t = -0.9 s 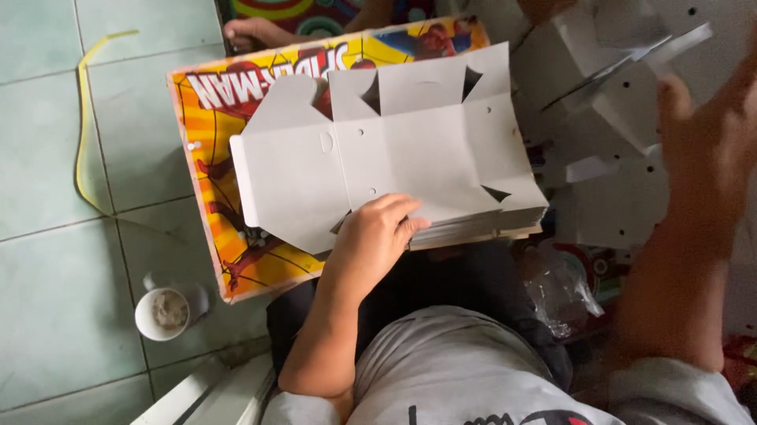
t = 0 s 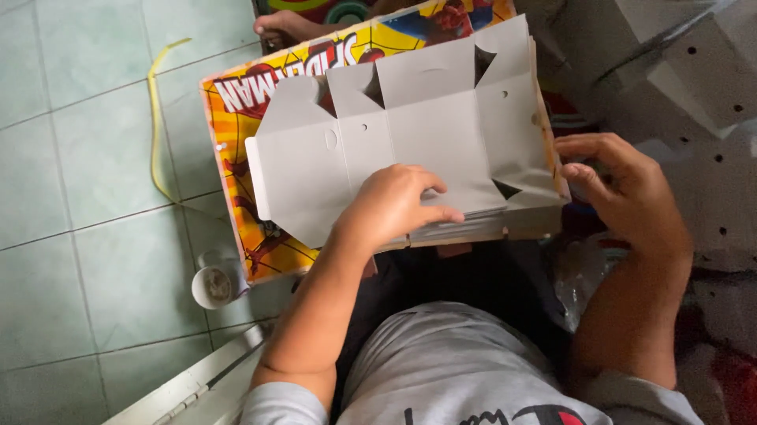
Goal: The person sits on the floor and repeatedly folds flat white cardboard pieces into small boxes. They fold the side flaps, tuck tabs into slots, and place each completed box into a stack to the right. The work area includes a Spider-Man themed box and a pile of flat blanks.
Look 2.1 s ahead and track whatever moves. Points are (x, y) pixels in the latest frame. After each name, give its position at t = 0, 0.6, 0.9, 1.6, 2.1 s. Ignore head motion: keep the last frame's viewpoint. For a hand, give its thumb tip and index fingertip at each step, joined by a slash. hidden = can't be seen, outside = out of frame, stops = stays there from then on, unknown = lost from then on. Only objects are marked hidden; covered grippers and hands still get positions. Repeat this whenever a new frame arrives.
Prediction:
left hand: (463, 219)/(441, 194) (435, 213)/(423, 187) (447, 234)/(430, 189) (441, 229)/(424, 195) (404, 208)/(408, 200)
right hand: (569, 164)/(559, 149) (550, 178)/(532, 166) (536, 167)/(534, 139) (509, 161)/(521, 120) (552, 137)/(533, 131)

